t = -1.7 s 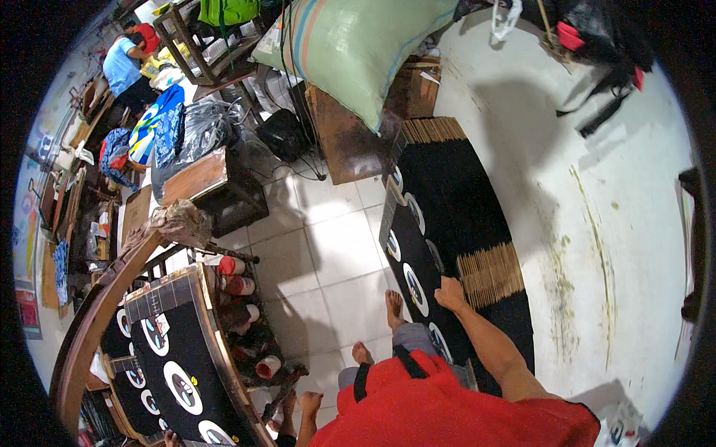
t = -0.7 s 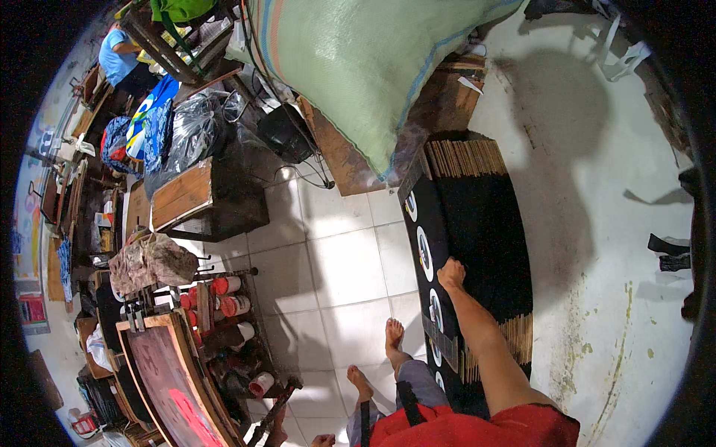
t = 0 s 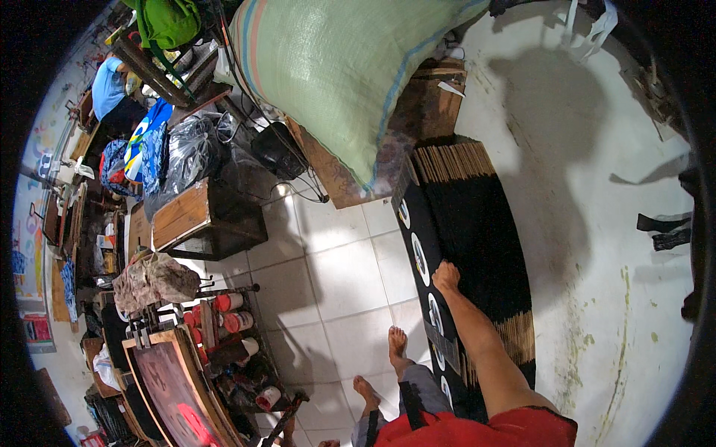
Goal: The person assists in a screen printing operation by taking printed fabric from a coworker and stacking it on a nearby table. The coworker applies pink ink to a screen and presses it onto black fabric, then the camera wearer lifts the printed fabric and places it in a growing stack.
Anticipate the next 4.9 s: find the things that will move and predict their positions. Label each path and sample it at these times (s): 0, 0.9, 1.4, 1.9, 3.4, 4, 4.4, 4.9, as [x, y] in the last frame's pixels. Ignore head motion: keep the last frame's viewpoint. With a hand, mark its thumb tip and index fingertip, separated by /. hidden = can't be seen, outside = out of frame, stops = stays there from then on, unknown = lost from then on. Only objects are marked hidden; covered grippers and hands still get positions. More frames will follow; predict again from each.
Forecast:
right hand: [439, 272]/[443, 268] [447, 432]/[452, 428] [435, 419]/[441, 415] [453, 418]/[454, 418] [445, 406]/[448, 402] [441, 405]/[442, 407] [443, 402]/[445, 404] [440, 394]/[442, 399]

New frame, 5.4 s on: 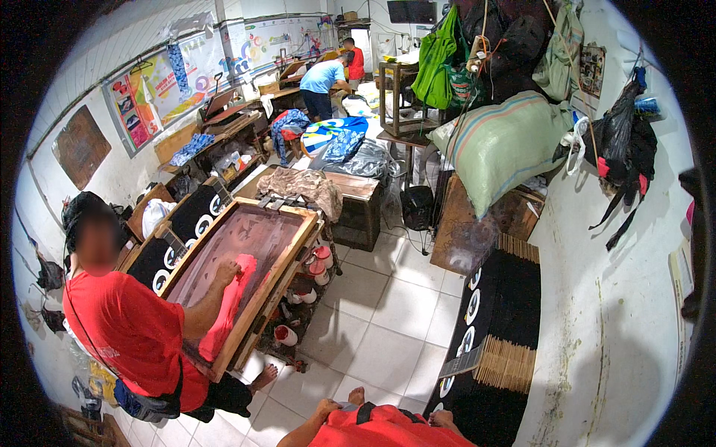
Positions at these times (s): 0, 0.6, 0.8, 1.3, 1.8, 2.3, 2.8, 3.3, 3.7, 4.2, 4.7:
board with black cat-print fabric: hidden hidden hidden [237, 303] [229, 273] [227, 255] [269, 280] [376, 288] [409, 269] [395, 367] [383, 372]
left hand: [343, 407]/[339, 407] [343, 407]/[338, 407] [344, 406]/[339, 406] [342, 406]/[337, 405] [236, 369]/[235, 372] [219, 363]/[219, 368] [202, 365]/[203, 367] [286, 253]/[281, 249] [351, 148]/[333, 149] [432, 267]/[403, 241] [400, 406]/[408, 389]
right hand: [430, 415]/[429, 421] [430, 416]/[431, 419] [430, 416]/[433, 420] [431, 413]/[430, 416] [388, 381]/[388, 381] [272, 280]/[272, 283] [331, 324]/[329, 317] [433, 376]/[436, 363] [437, 396]/[446, 378] outside/[362, 441] [397, 416]/[410, 413]

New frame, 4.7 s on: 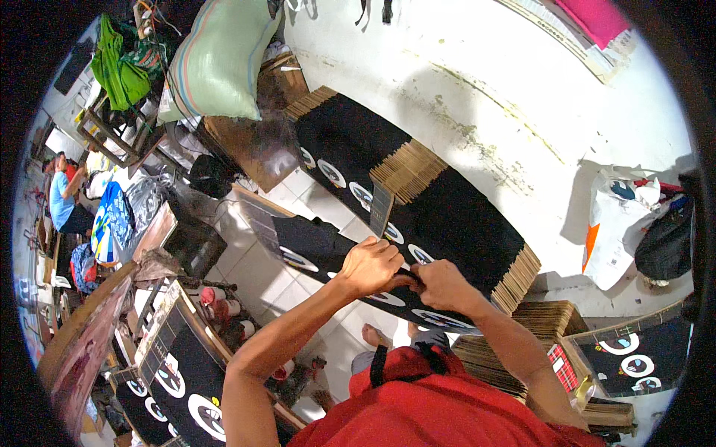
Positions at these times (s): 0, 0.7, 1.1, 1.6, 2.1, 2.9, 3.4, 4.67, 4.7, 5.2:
board with black cat-print fabric: [364, 284] [412, 260] [424, 251] [425, 248] [424, 248] [428, 249] [428, 249] hidden hidden hidden
left hand: [408, 281]/[392, 265] [371, 387]/[359, 385] [383, 376]/[376, 378] [381, 384]/[375, 387] [376, 375]/[373, 378] [378, 361]/[375, 364] [370, 361]/[371, 365] [350, 324]/[352, 331] [355, 326]/[356, 332] [362, 326]/[358, 330]
right hand: [416, 287]/[418, 274] [429, 273]/[430, 268] [440, 267]/[442, 262] [445, 261]/[446, 258] [447, 260]/[447, 256] [426, 278]/[428, 274] [433, 386]/[414, 405] [335, 250]/[331, 252] [342, 239]/[338, 238] [402, 245]/[405, 245]

